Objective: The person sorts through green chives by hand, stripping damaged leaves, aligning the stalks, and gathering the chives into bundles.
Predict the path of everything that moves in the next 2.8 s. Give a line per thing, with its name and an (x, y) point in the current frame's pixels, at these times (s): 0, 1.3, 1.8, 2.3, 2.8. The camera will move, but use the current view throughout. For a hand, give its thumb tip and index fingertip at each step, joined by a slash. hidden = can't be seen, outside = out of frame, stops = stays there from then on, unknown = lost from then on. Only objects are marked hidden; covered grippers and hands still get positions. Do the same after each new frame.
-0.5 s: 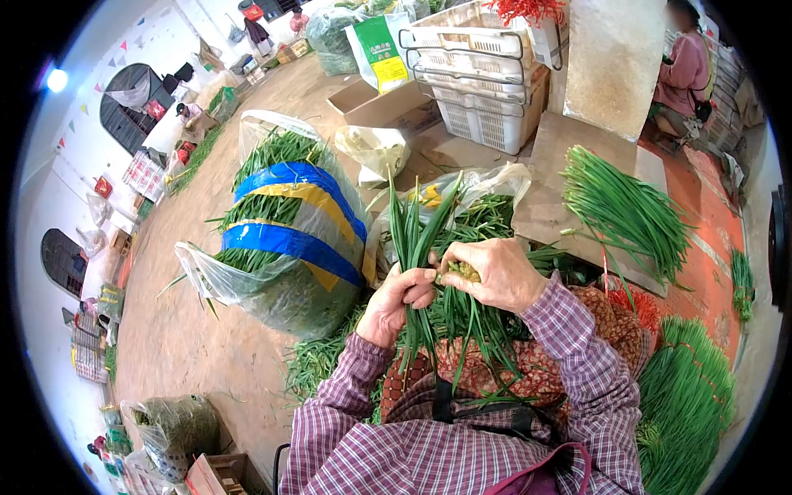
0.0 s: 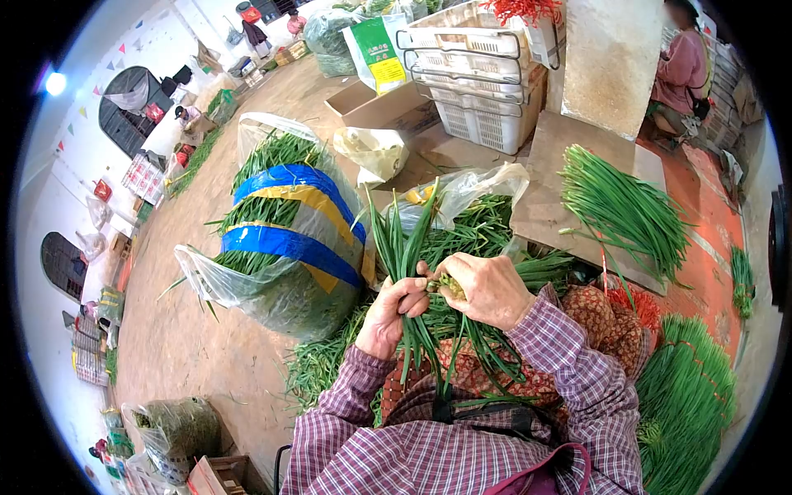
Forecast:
large bundle of green chives: (474, 328) (517, 263) (532, 256) (577, 279) (602, 230)
small bunch of green chives: (403, 266) (432, 263) (427, 271) (492, 308) (405, 272)
left hand: (419, 282)/(423, 269) (414, 288)/(422, 293) (402, 299)/(413, 302) (482, 365)/(496, 324) (415, 287)/(425, 283)
right hand: (444, 290)/(449, 275) (489, 214)/(495, 204) (511, 196)/(516, 194) (563, 237)/(569, 229) (645, 163)/(638, 159)

